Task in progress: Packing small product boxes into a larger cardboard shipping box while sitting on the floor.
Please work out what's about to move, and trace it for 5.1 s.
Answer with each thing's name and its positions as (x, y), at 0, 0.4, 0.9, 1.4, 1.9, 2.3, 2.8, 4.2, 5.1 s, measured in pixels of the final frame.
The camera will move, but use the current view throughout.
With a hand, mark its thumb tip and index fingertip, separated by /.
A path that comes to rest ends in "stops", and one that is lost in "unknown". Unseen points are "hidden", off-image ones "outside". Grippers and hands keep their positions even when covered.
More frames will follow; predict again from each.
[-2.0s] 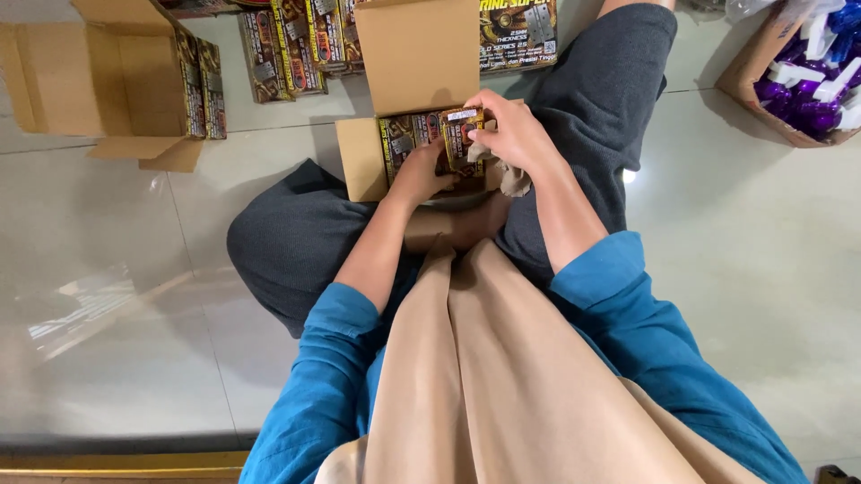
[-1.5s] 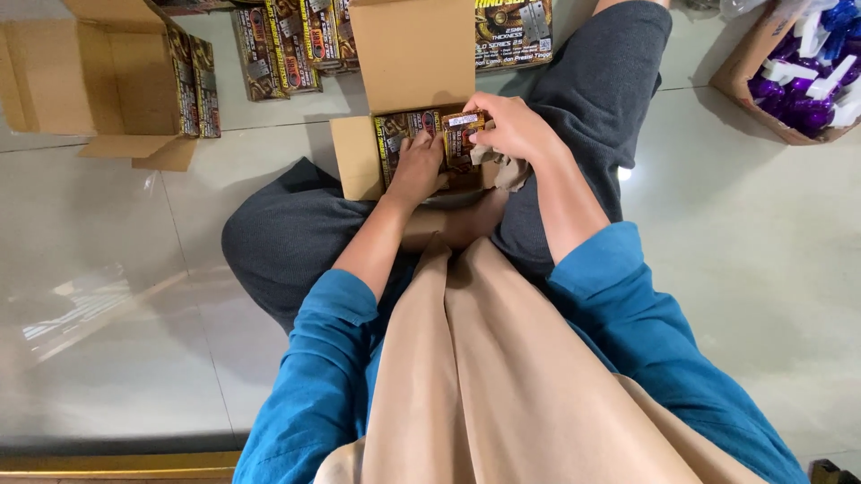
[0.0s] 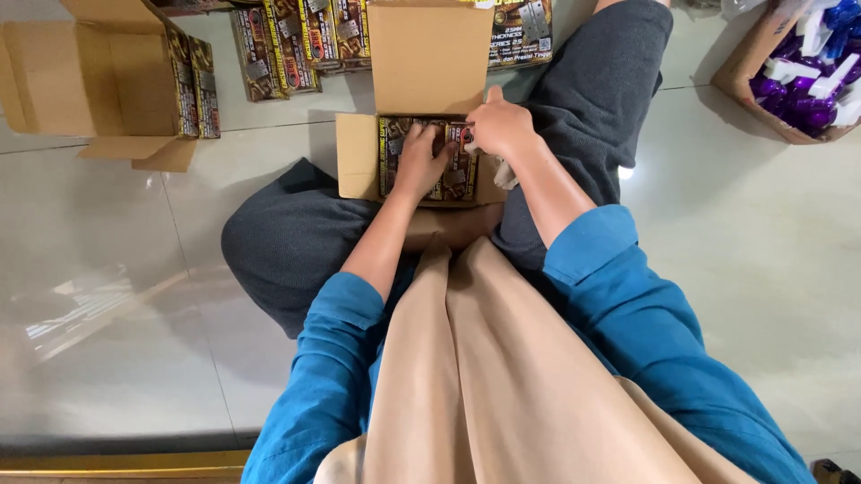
small printed hinge box: (460, 161) (458, 166) (437, 164) stops
beige wiping cloth: (500, 171) (501, 182) (494, 185) (487, 188) (485, 171) (475, 173) (446, 170) (459, 157) (397, 190)
small printed hinge box: (292, 47) (292, 47) (292, 47) (292, 47) (292, 47) (292, 47) (297, 45) (337, 151) (388, 147)
left hand: (453, 141)/(440, 140) (451, 139)/(433, 124) (445, 138)/(438, 144) (474, 173)/(460, 133) (470, 188)/(448, 150) (411, 153)/(417, 156) (333, 88)/(280, 74) (358, 189)/(344, 140) (355, 126)/(397, 156)
right hand: (479, 124)/(470, 128) (483, 133)/(482, 134) (479, 130)/(482, 125) (474, 144)/(477, 129) (466, 126)/(472, 108) (446, 127)/(444, 133) (414, 128)/(407, 135) (441, 102)/(436, 127) (404, 193)/(395, 194)

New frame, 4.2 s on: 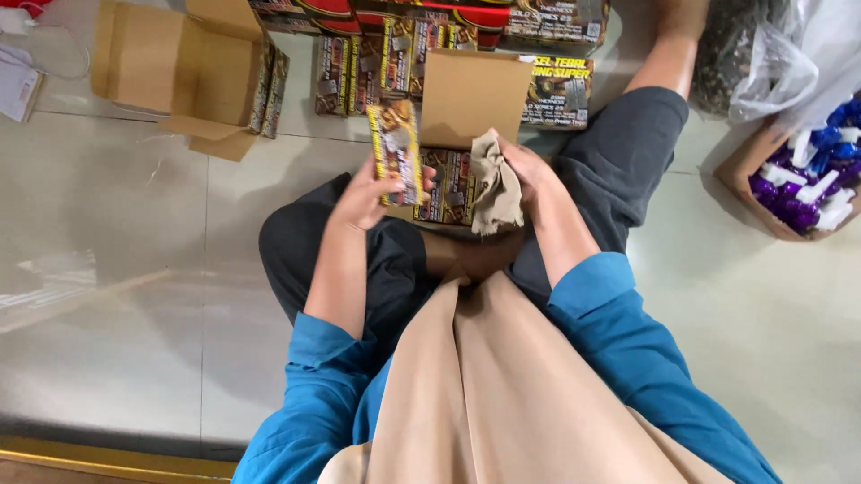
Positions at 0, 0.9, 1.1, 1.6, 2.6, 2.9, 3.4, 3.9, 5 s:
beige wiping cloth: (494, 186) (441, 199) (448, 185) (434, 198) (471, 138) (453, 193) (473, 140) (468, 147) (501, 165)
small printed hinge box: (397, 152) (450, 152) (455, 151) (445, 149) (458, 170) (443, 154) (453, 157) (454, 158) (460, 160)
left hand: (408, 189)/(404, 144) (424, 130)/(455, 164) (437, 133)/(461, 159) (423, 129)/(462, 151) (448, 157)/(460, 152) (425, 135)/(456, 147) (436, 143)/(460, 156) (442, 138)/(458, 154) (466, 174)/(459, 141)
right hand: (488, 134)/(477, 156) (446, 202)/(439, 201) (456, 184)/(448, 184) (442, 202)/(435, 201) (476, 141)/(470, 140) (449, 192)/(442, 195) (481, 145)/(473, 142) (477, 151)/(466, 147) (510, 139)/(492, 131)

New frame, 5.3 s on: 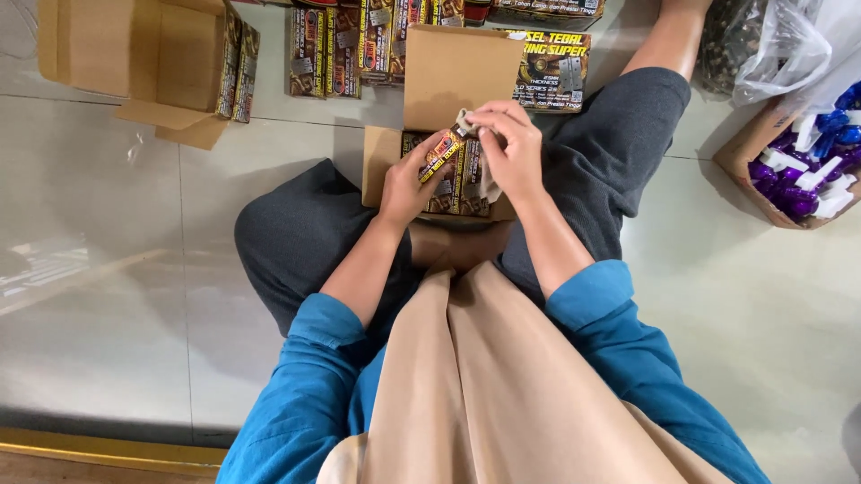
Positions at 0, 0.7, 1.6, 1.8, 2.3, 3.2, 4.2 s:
beige wiping cloth: (484, 161) (482, 154) (490, 166) (490, 171) (452, 124) (435, 161) (429, 184)
small printed hinge box: (443, 153) (442, 151) (444, 150) (445, 153) (433, 163) (424, 163) (422, 158)
left hand: (449, 167)/(442, 133) (450, 165)/(443, 130) (451, 165)/(441, 137) (444, 162)/(439, 143) (427, 136)/(428, 130) (415, 140)/(424, 136) (414, 131)/(427, 136)
right hand: (483, 125)/(468, 121) (485, 128)/(469, 124) (486, 125)/(476, 117) (485, 128)/(479, 117) (468, 128)/(454, 124) (443, 160)/(427, 160) (439, 171)/(419, 177)

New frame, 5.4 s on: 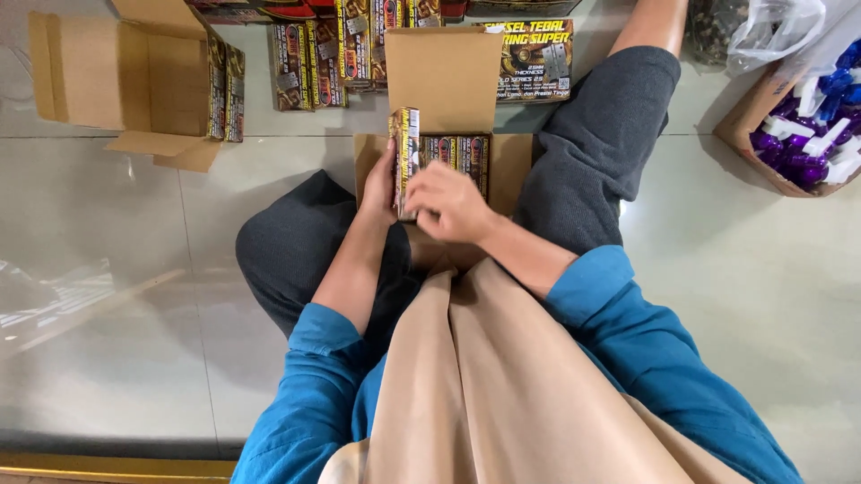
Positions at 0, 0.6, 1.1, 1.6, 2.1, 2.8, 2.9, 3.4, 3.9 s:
beige wiping cloth: (417, 212) (436, 199) (415, 221) (428, 181) (410, 194) (413, 187) (414, 182) (431, 206) (419, 190)
small printed hinge box: (406, 160) (407, 159) (392, 158) (384, 154) (390, 146) (398, 146) (403, 144) (410, 157) (417, 158)
left hand: (392, 141)/(411, 154) (393, 136)/(414, 147) (389, 145)/(407, 133) (355, 136)/(394, 131) (369, 141)/(400, 128) (386, 140)/(378, 113) (388, 141)/(385, 111) (391, 146)/(385, 112) (400, 149)/(399, 115)
right hand: (418, 202)/(409, 213) (426, 174)/(412, 181) (421, 214)/(408, 222) (441, 177)/(428, 186) (404, 199)/(399, 202) (415, 191)/(402, 193) (416, 191)/(402, 189) (423, 183)/(409, 188) (427, 185)/(413, 193)

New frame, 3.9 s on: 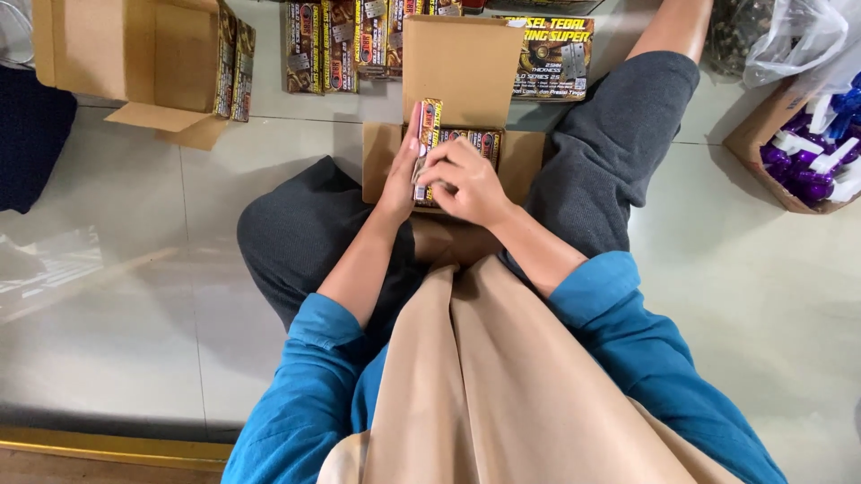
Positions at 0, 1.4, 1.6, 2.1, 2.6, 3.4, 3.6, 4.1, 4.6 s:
beige wiping cloth: (428, 181) (485, 180) (483, 181) (488, 156) (441, 154) (444, 203) (450, 194) (453, 201) (454, 204)
small printed hinge box: (426, 149) (443, 176) (444, 182) (430, 157) (431, 165) (427, 158) stops
left hand: (410, 138)/(410, 104) (440, 164)/(454, 129) (438, 169)/(441, 119) (432, 168)/(416, 104) (425, 161)/(423, 111) (409, 125)/(429, 108) (412, 133)/(416, 103) stops
right hand: (436, 177)/(422, 184) (480, 133)/(470, 129) (475, 134)/(462, 128) (486, 118)/(482, 107) (437, 153)/(430, 152) (425, 184)/(417, 184) (430, 162)/(421, 163) (433, 164)/(424, 166) (430, 170)/(422, 172)

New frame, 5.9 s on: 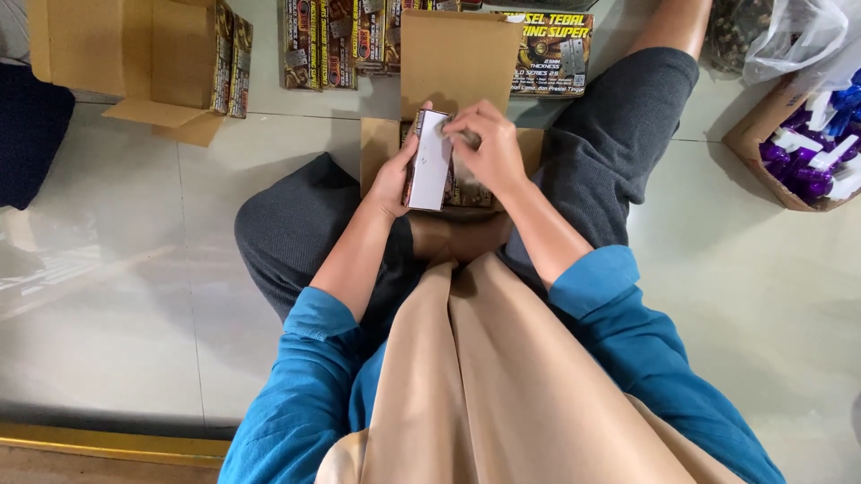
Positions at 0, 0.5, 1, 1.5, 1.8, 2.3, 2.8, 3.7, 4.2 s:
beige wiping cloth: (464, 164) (464, 173) (439, 250) (484, 227) (476, 226) (469, 224) (467, 229) (489, 203) (479, 195)
small printed hinge box: (429, 160) (429, 162) (413, 148) (432, 155) (431, 161) (413, 163) (414, 167) (418, 158) (418, 158)
left hand: (417, 134)/(426, 106) (417, 128)/(441, 116) (392, 123)/(424, 117) (434, 157)/(429, 106) (431, 173)/(403, 118) (412, 167)/(374, 111) (423, 168)/(375, 113) (333, 96)/(281, 62) (335, 97)/(289, 74)
right hand: (456, 136)/(448, 135) (457, 138)/(448, 132) (420, 240)/(416, 247) (419, 178)/(449, 153) (431, 175)/(445, 171) (421, 177)/(445, 157) (434, 174)/(435, 167) (447, 154)/(458, 169) (438, 148)/(442, 157)

